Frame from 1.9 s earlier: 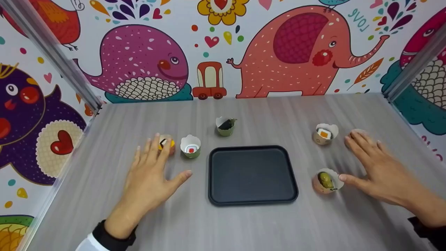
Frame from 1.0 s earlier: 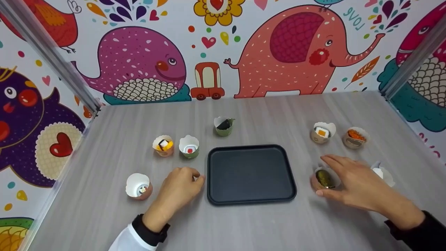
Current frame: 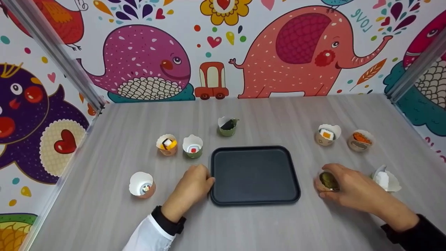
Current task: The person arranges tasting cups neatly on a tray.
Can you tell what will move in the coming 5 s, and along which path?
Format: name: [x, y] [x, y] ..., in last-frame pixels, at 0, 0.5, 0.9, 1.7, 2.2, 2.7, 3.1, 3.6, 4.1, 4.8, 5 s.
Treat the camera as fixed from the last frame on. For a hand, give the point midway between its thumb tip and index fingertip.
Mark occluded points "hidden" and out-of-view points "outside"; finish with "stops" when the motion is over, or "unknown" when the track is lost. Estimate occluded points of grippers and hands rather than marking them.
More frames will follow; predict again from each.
brown paper cup with olive-green sushi: [328, 181] [322, 176] [312, 169] [280, 155] [263, 150] [239, 153] [225, 157] stops
right hand: [320, 186] [315, 180] [306, 172] [276, 159] [258, 153] [235, 156] [223, 160] [221, 160] [223, 159] [258, 150] [272, 150]

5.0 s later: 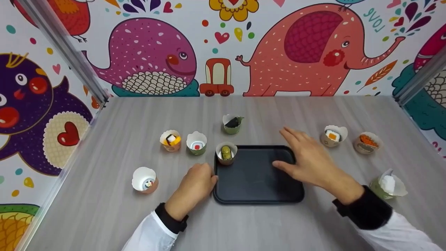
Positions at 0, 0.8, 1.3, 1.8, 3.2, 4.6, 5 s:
green paper cup with white sushi: [387, 185] [387, 185] [387, 185] [387, 185] [362, 169] [296, 143] [275, 140]
right hand: [277, 150] [356, 156] [383, 170] [380, 185] [359, 173] [295, 145] [274, 142]

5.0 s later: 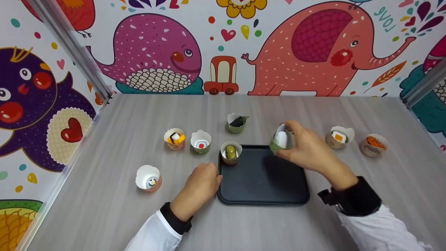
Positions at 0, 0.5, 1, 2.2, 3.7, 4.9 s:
green paper cup with white sushi: [282, 140] [259, 148] [251, 150] stops
right hand: [280, 143] [257, 151] [249, 153] [277, 137] [371, 138] [371, 146]

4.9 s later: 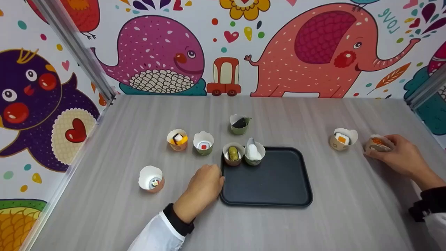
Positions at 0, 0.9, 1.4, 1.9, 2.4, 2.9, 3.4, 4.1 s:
brown paper cup with orange roe sushi: [378, 145] [378, 136] [366, 132] [352, 129] [338, 129] [316, 132] [296, 139] [281, 150]
right hand: [375, 148] [371, 139] [358, 134] [345, 132] [331, 132] [310, 136] [290, 143] [275, 154]

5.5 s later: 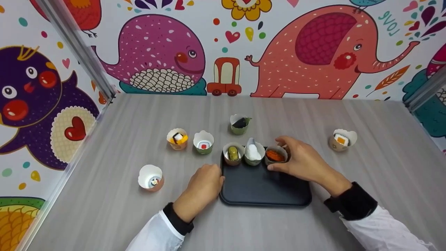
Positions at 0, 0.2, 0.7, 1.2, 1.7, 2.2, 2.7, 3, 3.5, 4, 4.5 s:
paper cup with orange-centered square sushi: [342, 139] [342, 139] [342, 139] [342, 139] [342, 139] [342, 139] [343, 139] [342, 139] [334, 139] [320, 143] [304, 152]
right hand: [272, 157] [277, 152] [301, 137] [331, 133] [338, 136] [336, 141] [337, 142] [336, 141] [328, 142] [314, 147] [299, 155]

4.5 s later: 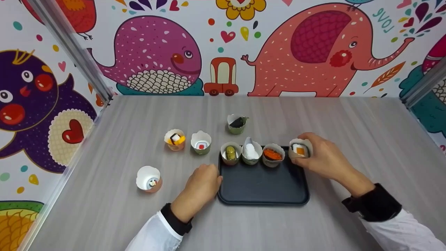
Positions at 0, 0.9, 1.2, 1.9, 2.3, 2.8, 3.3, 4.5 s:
paper cup with orange-centered square sushi: [300, 150] [294, 155] stops
left hand: [218, 182] [218, 183] [219, 183] [218, 184] [218, 184] [219, 176] [192, 169] [154, 181]
right hand: [296, 153] [289, 158] [289, 158] [303, 172] [304, 179] stops

